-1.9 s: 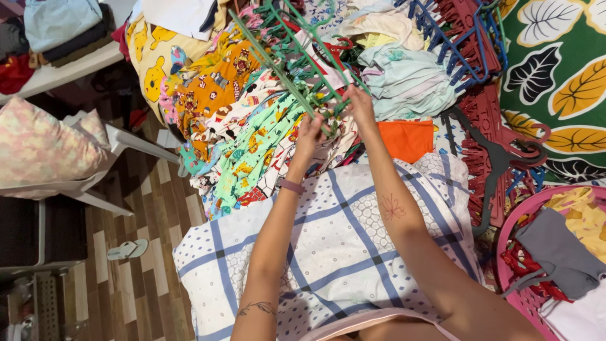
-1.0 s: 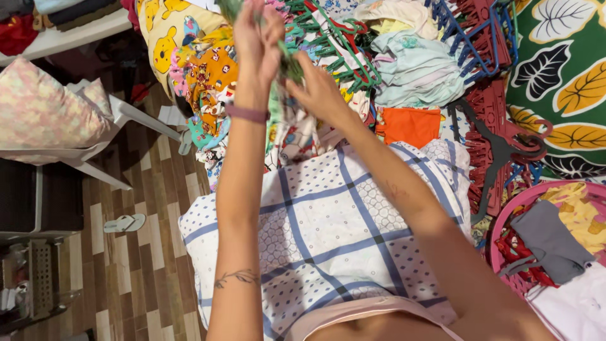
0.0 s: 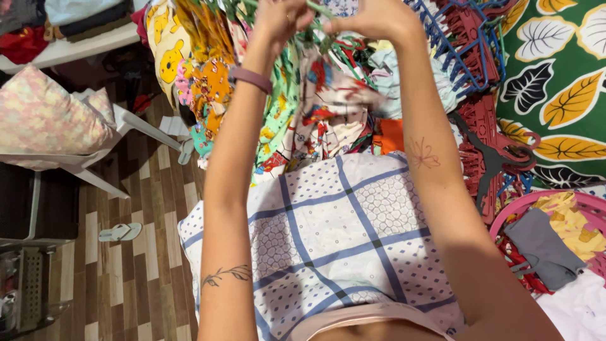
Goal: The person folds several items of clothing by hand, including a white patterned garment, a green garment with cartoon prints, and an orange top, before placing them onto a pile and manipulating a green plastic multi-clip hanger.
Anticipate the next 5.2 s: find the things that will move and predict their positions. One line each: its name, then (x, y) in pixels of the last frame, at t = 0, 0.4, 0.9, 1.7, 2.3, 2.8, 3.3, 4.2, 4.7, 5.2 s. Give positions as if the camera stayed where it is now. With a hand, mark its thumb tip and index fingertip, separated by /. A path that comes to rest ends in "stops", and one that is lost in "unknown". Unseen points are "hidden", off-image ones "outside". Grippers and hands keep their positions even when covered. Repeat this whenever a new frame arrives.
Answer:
green multi-clip hanger: (284, 9) (267, 3) outside outside (252, 4) (277, 1) (290, 6) (296, 0) (312, 1) outside
yellow safari animal print garment: (204, 28) (231, 27) (203, 32) (189, 23) (187, 42) (200, 48) (202, 65) (203, 79) (199, 91) (204, 93)
white Spider-Man print garment: (331, 95) (335, 103) (339, 86) (315, 115) stops
light green cartoon print garment: (276, 114) (295, 97) (297, 102) (306, 81) (298, 96) (324, 71) (313, 74) (262, 150) stops
cream Mickey print garment: hidden (257, 96) (258, 75) (261, 76) (261, 80) (253, 98) (268, 84) (272, 82) (281, 85) (293, 87)
orange cartoon print garment: (213, 95) (227, 85) (224, 80) (223, 61) (224, 70) (228, 71) (245, 77) (253, 65) (260, 63) (264, 68)
left hand: outside/(297, 5) (295, 19)/(305, 22) (336, 37)/(338, 32) (318, 31)/(313, 28) (306, 36)/(309, 40) (300, 24)/(286, 13) outside outside (282, 0)/(272, 7) outside/(266, 5)
right hand: (329, 33)/(340, 7) (316, 10)/(317, 1) (315, 2)/outside (332, 4)/outside (327, 13)/(323, 10) outside outside (328, 24)/(332, 5) (323, 21)/(322, 11) (302, 33)/(306, 17)

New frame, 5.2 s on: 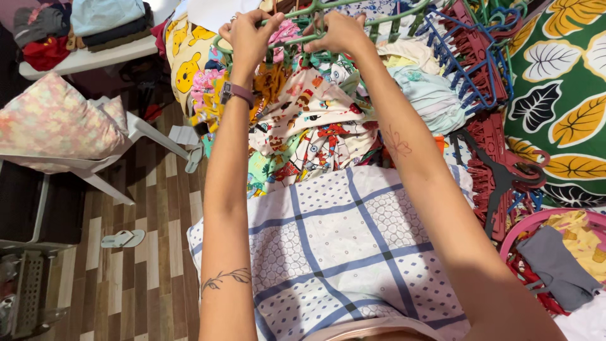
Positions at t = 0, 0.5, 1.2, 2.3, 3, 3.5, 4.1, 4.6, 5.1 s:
green multi-clip hanger: (317, 19) (301, 23) (303, 23) (313, 27) (318, 32) (318, 33) (341, 41) (456, 103) (588, 176)
yellow safari animal print garment: (208, 109) (212, 121) (220, 115) (226, 112) (273, 97) (282, 92) (282, 110) stops
cream Mickey print garment: (298, 106) (298, 101) (307, 105) (291, 134) stops
orange cartoon print garment: (269, 85) (266, 77) (284, 79) (308, 96) (310, 114) stops
left hand: (282, 15)/(273, 26) (273, 4)/(268, 11) (284, 4)/(285, 6) (294, 9)/(293, 26) (292, 16)/(290, 26) (294, 15)/(293, 24) (309, 20)/(296, 15) (432, 81)/(411, 69) (495, 163)/(501, 153)
right hand: (308, 52)/(312, 37) (323, 36)/(330, 26) (326, 22)/(327, 18) (310, 43)/(318, 41) (304, 50)/(310, 46) (289, 71)/(291, 64) (333, 150)/(325, 131) (469, 147)/(468, 146) (579, 225)/(588, 212)

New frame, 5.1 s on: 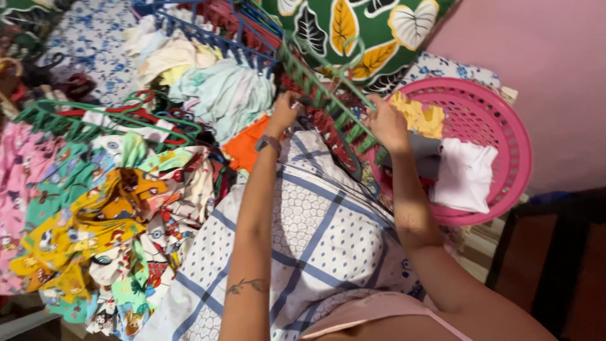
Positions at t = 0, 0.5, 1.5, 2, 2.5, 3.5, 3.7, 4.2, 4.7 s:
green multi-clip hanger: (331, 85) (334, 103) (288, 133) stops
yellow safari animal print garment: (71, 232) (71, 232) (87, 241) (51, 230) (116, 250) (249, 275) (244, 279) (234, 284) (202, 274)
left hand: (303, 102)/(300, 92) (340, 121)/(325, 94) (130, 237)/(120, 223) (79, 244)/(64, 246) outside (201, 268)/(186, 264) (200, 264)/(194, 255) (133, 274)/(143, 273) (119, 295)/(110, 299)
right hand: (370, 109)/(367, 96) (351, 123)/(349, 107) (136, 201)/(126, 183) (67, 189)/(68, 185) (117, 135)/(123, 135) (211, 231)/(214, 223) (189, 230)/(190, 224) (220, 241)/(213, 231) (206, 183)/(205, 173)

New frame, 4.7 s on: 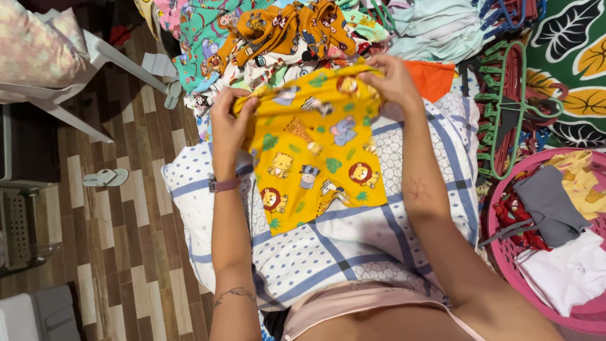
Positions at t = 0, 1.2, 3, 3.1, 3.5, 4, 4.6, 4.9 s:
yellow safari animal print garment: (314, 147) (294, 143) (297, 15) (300, 20) (331, 137) stops
left hand: (255, 102)/(246, 99) (207, 107)/(211, 105) outside (181, 18)/(157, 1) (277, 173)/(281, 157) (291, 166)/(286, 133) (290, 169)/(280, 133) (284, 182)/(274, 143)
right hand: (364, 78)/(371, 69) (298, 150)/(291, 149) unknown

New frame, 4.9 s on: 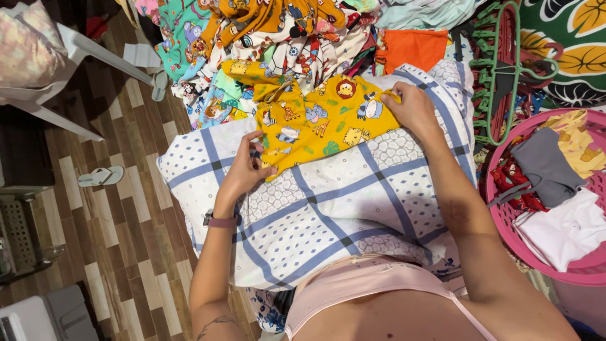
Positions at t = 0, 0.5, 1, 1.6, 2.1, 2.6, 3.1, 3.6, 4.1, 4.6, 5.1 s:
yellow safari animal print garment: (317, 121) (317, 115) (310, 122) (305, 128) (311, 121) (314, 113) (308, 120) (309, 120) (318, 124) (312, 134) (316, 131)
left hand: (276, 174)/(261, 135) (308, 156)/(295, 128) (280, 132)/(260, 130) (277, 133)/(280, 117) (284, 151)/(286, 145) (308, 169)/(293, 138) (257, 96)/(241, 109) (254, 78)/(252, 76) (284, 143)/(276, 139) (252, 135)/(260, 104) (251, 122)/(256, 116)
right hand: (382, 98)/(395, 98) (316, 154)/(313, 127) (348, 109)/(353, 90) (282, 108)/(272, 104) (355, 110)/(354, 103) (315, 153)/(306, 123) (332, 70)/(336, 67) (328, 90)/(319, 76) (365, 91)/(361, 88) (369, 54)/(380, 64) (362, 71)/(379, 76)

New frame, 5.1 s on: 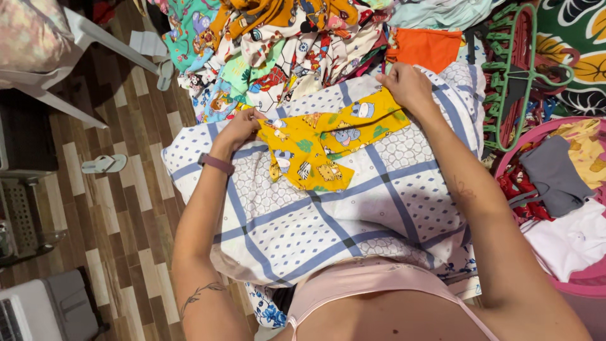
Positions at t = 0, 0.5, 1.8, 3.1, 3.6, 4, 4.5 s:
yellow safari animal print garment: (327, 138) (325, 141) (323, 140) (320, 141) (321, 136) (326, 133) (328, 124)
left hand: (261, 125)/(266, 120) (267, 115)/(254, 111) (283, 130)/(277, 121) (275, 179)/(287, 166) (278, 149)/(274, 150) (297, 138)/(297, 126) (338, 152)/(319, 114)
right hand: (378, 79)/(395, 85) (379, 83)/(390, 77) (337, 97)/(333, 91) (324, 192)/(318, 175) (335, 109)/(341, 98) (335, 114)/(334, 99) (367, 102)/(389, 86)

